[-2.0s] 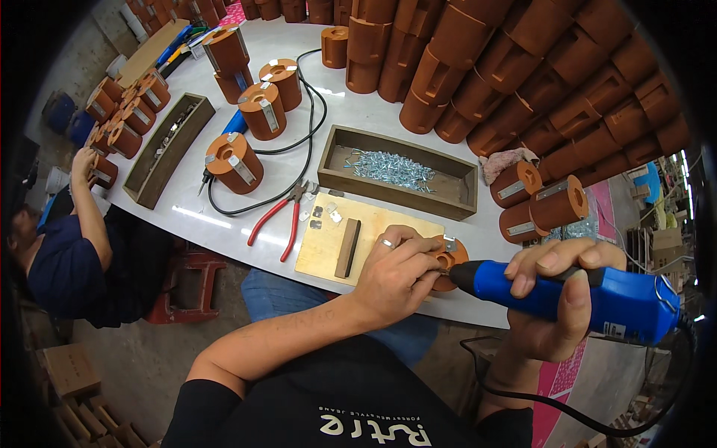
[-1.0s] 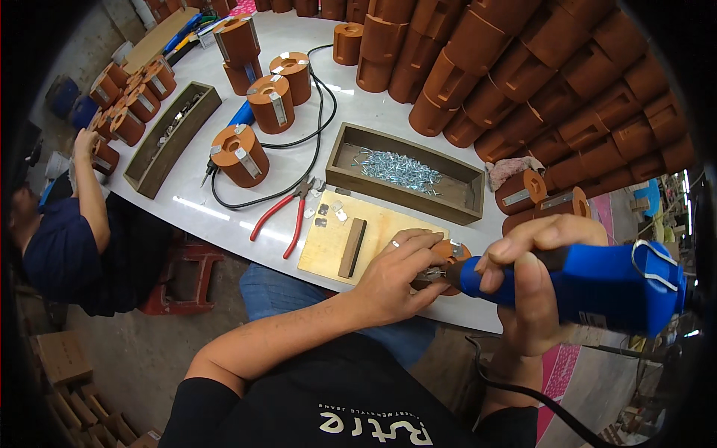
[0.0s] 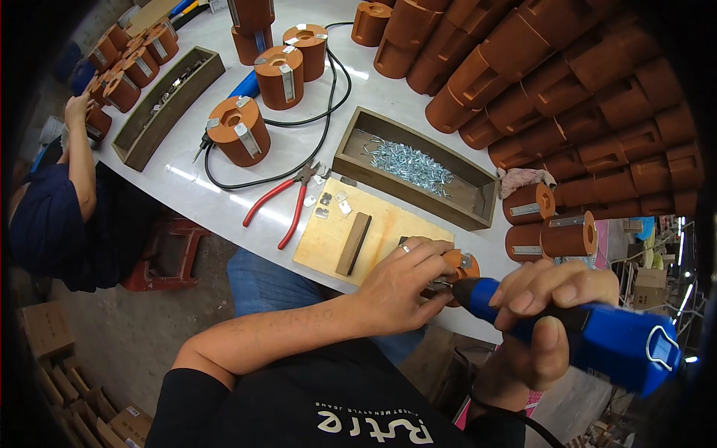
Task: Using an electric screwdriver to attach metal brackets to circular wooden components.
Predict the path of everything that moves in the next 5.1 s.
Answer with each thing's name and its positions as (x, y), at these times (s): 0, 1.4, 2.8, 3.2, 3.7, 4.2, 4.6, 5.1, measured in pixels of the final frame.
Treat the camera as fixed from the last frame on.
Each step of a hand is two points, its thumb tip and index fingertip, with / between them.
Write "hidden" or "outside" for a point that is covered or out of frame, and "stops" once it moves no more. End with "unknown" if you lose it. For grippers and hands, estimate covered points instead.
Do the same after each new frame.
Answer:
blue electric screwdriver: (566, 325) (588, 356) (602, 306) (613, 285) (616, 265) (623, 275) (644, 287) (629, 296)
brown wooden cylinder with metal strips: (458, 271) (457, 287) (458, 273) (460, 277) (462, 282) (473, 277) (486, 286) (503, 297)
left hand: (442, 296)/(454, 270) (447, 311)/(466, 260) (459, 307)/(462, 244) (499, 304)/(507, 272) (467, 290)/(468, 273) (472, 294)/(499, 265) (665, 321)/(676, 197) (638, 328)/(637, 300)
right hand: (533, 334)/(574, 285) (613, 360)/(624, 337) (608, 290)/(619, 271) (583, 260)/(602, 243) (578, 262)/(597, 239) (583, 275)/(602, 248) (561, 292)/(594, 247) (538, 304)/(588, 257)

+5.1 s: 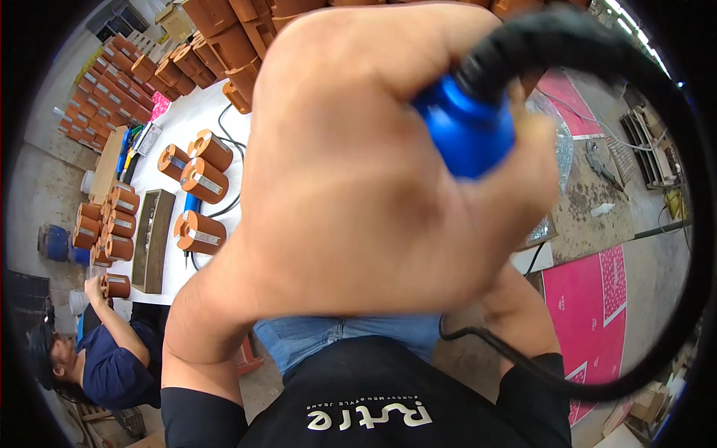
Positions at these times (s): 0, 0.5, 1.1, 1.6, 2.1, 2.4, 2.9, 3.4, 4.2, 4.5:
blue electric screwdriver: (468, 129) (582, 129) (511, 278) (378, 262) (391, 265) (412, 292) (557, 424) (592, 358) (524, 255) (502, 173)
brown wooden cylinder with metal strips: (431, 232) (455, 232) (409, 245) (296, 280) (161, 260) (143, 253) (164, 233) stops
brown wooden cylinder with metal strips: (496, 126) (496, 126) (496, 126) (496, 126) (496, 126) (496, 126) (496, 126) (500, 119) (390, 245) (383, 253)
left hand: (505, 151)/(461, 124) (465, 272)/(475, 172) (412, 296)/(378, 193) (318, 306)/(264, 244) (187, 262)/(153, 258) (160, 250)/(134, 254) (140, 194)/(123, 189) (515, 146)/(489, 82) (396, 275)/(389, 214) (319, 246)/(308, 209)
right hand: (355, 227)/(377, 147) (551, 103)/(556, 78) (479, 286)/(492, 248) (335, 283)/(351, 237) (367, 266)/(380, 231) (401, 342)/(403, 255) unknown

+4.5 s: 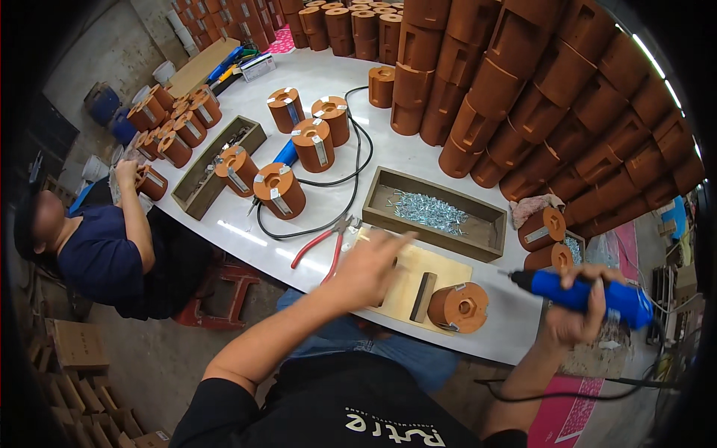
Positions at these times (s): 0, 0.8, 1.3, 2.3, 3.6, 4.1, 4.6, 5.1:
blue electric screwdriver: (583, 295) (547, 217) (583, 261) (592, 327) (587, 363) (585, 367) (579, 364) (565, 343)
left hand: (401, 273)/(411, 236) (364, 254)/(371, 246) (369, 248)/(373, 239) (358, 237)/(358, 237) (427, 302)/(424, 297) (437, 315)/(435, 313) (441, 328)/(441, 326) (436, 322)/(433, 321)
right hand: (596, 289)/(607, 268) (550, 198)/(557, 197) (603, 246)/(603, 239) (598, 317)/(610, 305) (612, 375)/(624, 346) (613, 388)/(625, 357) (601, 370)/(611, 350) (549, 338)/(564, 318)

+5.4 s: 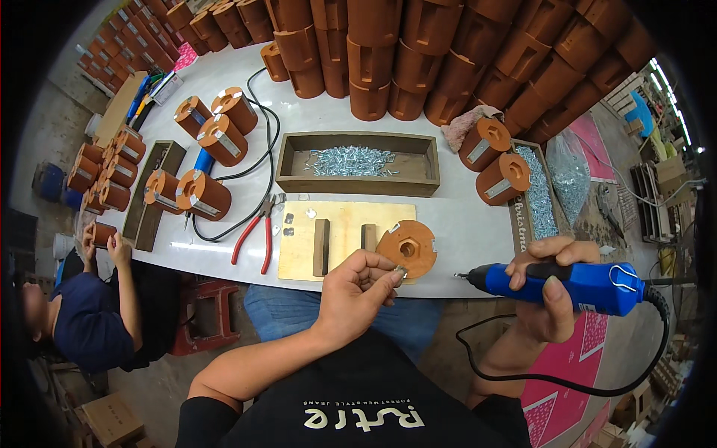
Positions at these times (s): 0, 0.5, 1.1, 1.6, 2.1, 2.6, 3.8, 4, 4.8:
blue electric screwdriver: (560, 284) (576, 298) (590, 298) (594, 329) (575, 238) (584, 269) (553, 323) (552, 318) (555, 289)
left hand: (397, 276)/(393, 269) (398, 288)/(407, 261) (398, 282)/(413, 259) (410, 283)/(443, 281) (386, 307)/(383, 337) (396, 300)/(402, 309) (397, 315)/(396, 305) (399, 314)/(398, 301) (405, 298)/(405, 266)
right hand: (552, 286)/(564, 251) (575, 307)/(592, 267) (614, 313)/(626, 268) (657, 352)/(661, 314) (585, 220)/(594, 216) (618, 266)/(622, 251) (623, 349)/(624, 300) (626, 333)/(622, 288) (624, 296)/(618, 253)

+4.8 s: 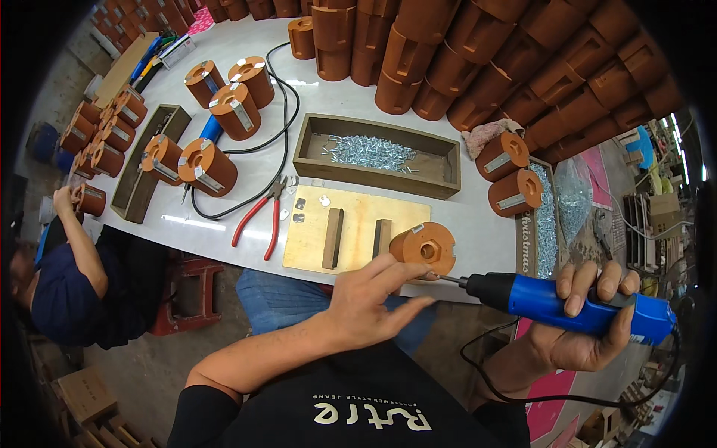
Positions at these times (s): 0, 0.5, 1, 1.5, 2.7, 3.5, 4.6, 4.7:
blue electric screwdriver: (574, 306) (569, 296) (567, 284) (565, 269) (546, 278) (578, 299) (574, 311) (575, 312)
small metal bracket: (298, 217) (298, 217) (298, 217) (298, 217) (298, 217) (298, 217) (422, 233) (426, 235)
left hand: (423, 299)/(428, 268) (421, 284)/(427, 257) (421, 286)/(430, 255) (424, 283)/(430, 254) (426, 282)/(427, 261) (285, 219)/(278, 205) (423, 225)/(419, 223) (426, 227)/(421, 224)
right hand: (630, 318)/(629, 281) (615, 307)/(620, 256) (607, 288)/(609, 238) (586, 260)/(594, 216) (502, 274)/(541, 226) (614, 305)/(621, 265) (595, 317)/(603, 278) (596, 318)/(602, 279)

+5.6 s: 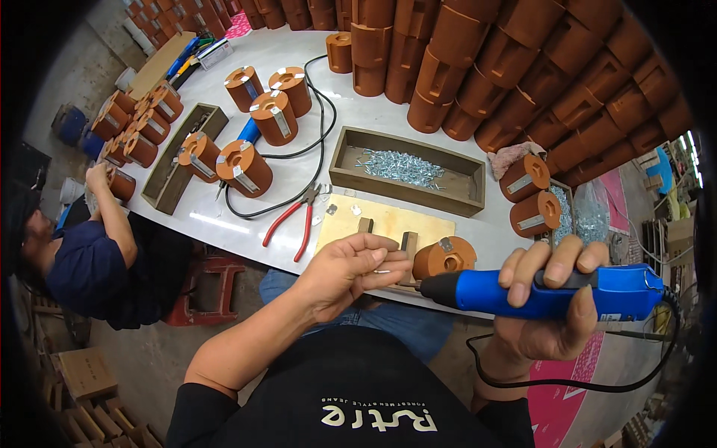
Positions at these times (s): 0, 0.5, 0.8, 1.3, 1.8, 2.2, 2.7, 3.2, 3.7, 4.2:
blue electric screwdriver: (543, 293) (547, 294) (564, 302) (568, 297) (571, 302) (571, 300) (574, 303) (584, 277) (578, 265) (578, 266)
left hand: (381, 247)/(393, 245) (400, 270)/(413, 262) (407, 284)/(417, 277) (418, 281)/(431, 271) (424, 280)/(425, 279) (428, 267)/(431, 277) (436, 261)/(432, 278) (451, 238)/(439, 239) stops
right hand: (585, 304)/(589, 254) (583, 302)/(590, 253) (616, 312)/(620, 267) (625, 302)/(624, 261) (634, 308)/(632, 272) (632, 308)/(633, 270) (626, 317)/(628, 278) (624, 278)/(625, 242) (606, 265)/(609, 231) (603, 267)/(606, 230)

